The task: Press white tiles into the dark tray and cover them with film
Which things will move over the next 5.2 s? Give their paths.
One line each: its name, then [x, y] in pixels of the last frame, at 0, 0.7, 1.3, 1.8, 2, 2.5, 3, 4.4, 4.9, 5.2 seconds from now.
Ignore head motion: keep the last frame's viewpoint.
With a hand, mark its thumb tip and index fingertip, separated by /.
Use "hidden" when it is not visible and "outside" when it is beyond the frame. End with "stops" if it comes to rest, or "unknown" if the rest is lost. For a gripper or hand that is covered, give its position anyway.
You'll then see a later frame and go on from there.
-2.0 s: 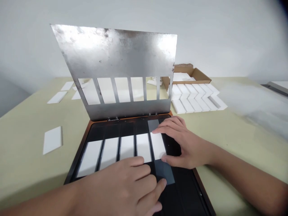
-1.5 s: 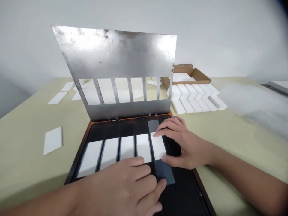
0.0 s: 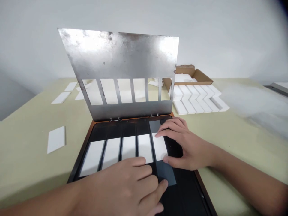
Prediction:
clear film strip: [161, 151] [161, 151] [161, 151] [161, 151] [161, 151] [161, 151] [161, 151] [159, 141] stops
left hand: [163, 206]/[168, 184] [162, 206]/[167, 184] [162, 205]/[167, 184] [163, 205]/[167, 184] [163, 205]/[166, 184] [164, 206]/[168, 184] [163, 204]/[168, 184] [162, 181]/[165, 162] [156, 168]/[159, 155] [157, 169]/[159, 156]
right hand: [166, 159]/[157, 139] [165, 159]/[157, 139] [166, 160]/[157, 139] [166, 159]/[157, 139] [166, 159]/[157, 139] [166, 160]/[157, 139] [165, 160]/[157, 140] [165, 148]/[156, 140] [165, 152]/[156, 140] [163, 157]/[156, 140]

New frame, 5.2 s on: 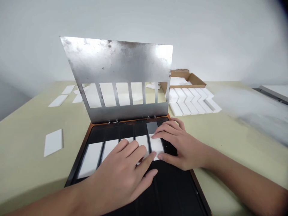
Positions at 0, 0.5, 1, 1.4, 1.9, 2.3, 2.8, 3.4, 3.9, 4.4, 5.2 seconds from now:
clear film strip: [156, 143] [156, 142] [156, 143] [159, 150] [159, 150] [159, 150] [158, 151] [158, 150] [156, 143] stops
left hand: [154, 168]/[156, 156] [159, 181]/[167, 168] [160, 177]/[164, 160] [159, 190]/[164, 174] [158, 195]/[163, 176] [159, 195]/[164, 175] [159, 195]/[163, 175] [159, 190]/[162, 171] [155, 177]/[159, 157] [160, 181]/[166, 164] [162, 188]/[169, 170]
right hand: [160, 157]/[153, 141] [161, 152]/[153, 140] [165, 139]/[154, 141] [161, 158]/[154, 141] [161, 158]/[154, 140] [161, 160]/[156, 144] [161, 159]/[156, 144] [163, 148]/[155, 144] [159, 161]/[154, 143] [160, 147]/[154, 142] [158, 148]/[155, 142]

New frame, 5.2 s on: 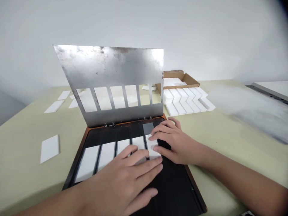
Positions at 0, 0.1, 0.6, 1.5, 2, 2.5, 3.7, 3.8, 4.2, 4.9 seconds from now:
clear film strip: [152, 142] [152, 141] [153, 142] [153, 147] [154, 151] [155, 152] [154, 147] [153, 145] stops
left hand: [158, 188]/[165, 169] [158, 185]/[164, 164] [145, 158]/[153, 155] [148, 171]/[159, 164] [157, 204]/[163, 190] [159, 207]/[163, 188] [159, 199]/[158, 176] [158, 188]/[156, 166] [157, 195]/[161, 178] [157, 178]/[158, 161]
right hand: [155, 148]/[151, 143] [155, 148]/[151, 143] [157, 135]/[149, 127] [161, 139]/[149, 133] [158, 158]/[149, 136] [157, 159]/[151, 145] [164, 190]/[152, 145] [161, 184]/[152, 146] [157, 149]/[150, 141] [160, 163]/[147, 140]

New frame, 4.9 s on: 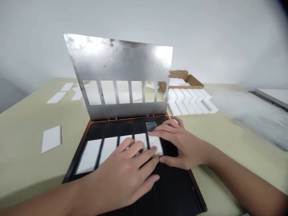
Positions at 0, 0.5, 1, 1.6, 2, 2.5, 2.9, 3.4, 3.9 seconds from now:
clear film strip: [154, 140] [154, 139] [154, 140] [154, 141] [154, 145] stops
left hand: [159, 174]/[160, 158] [154, 168]/[157, 159] [156, 170]/[161, 156] [157, 172]/[161, 156] [157, 173]/[161, 156] [157, 170]/[159, 155] [156, 171]/[158, 155] [154, 168]/[159, 156] [121, 168]/[125, 136]
right hand: [162, 160]/[150, 137] [157, 149]/[150, 137] [160, 142]/[150, 137] [158, 141]/[149, 131] [156, 140]/[153, 136] [159, 141]/[155, 144] [158, 143]/[155, 144] [163, 141]/[167, 153] [147, 172]/[143, 138]

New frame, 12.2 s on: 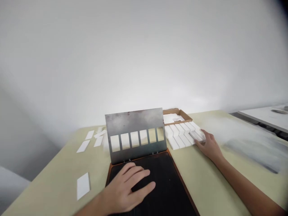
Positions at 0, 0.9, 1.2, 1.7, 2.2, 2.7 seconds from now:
curled clear film sheet: hidden hidden [80, 109] [108, 142] [101, 194] outside
left hand: [137, 183]/[148, 184] [114, 130]/[112, 127] [81, 118]/[75, 112] [86, 171]/[84, 127] [116, 131]/[124, 123] [101, 191]/[120, 142]
right hand: [196, 140]/[202, 131] [201, 137]/[205, 132] [204, 133]/[207, 129] [149, 140]/[147, 142] [134, 155]/[141, 163] [137, 156]/[129, 172]

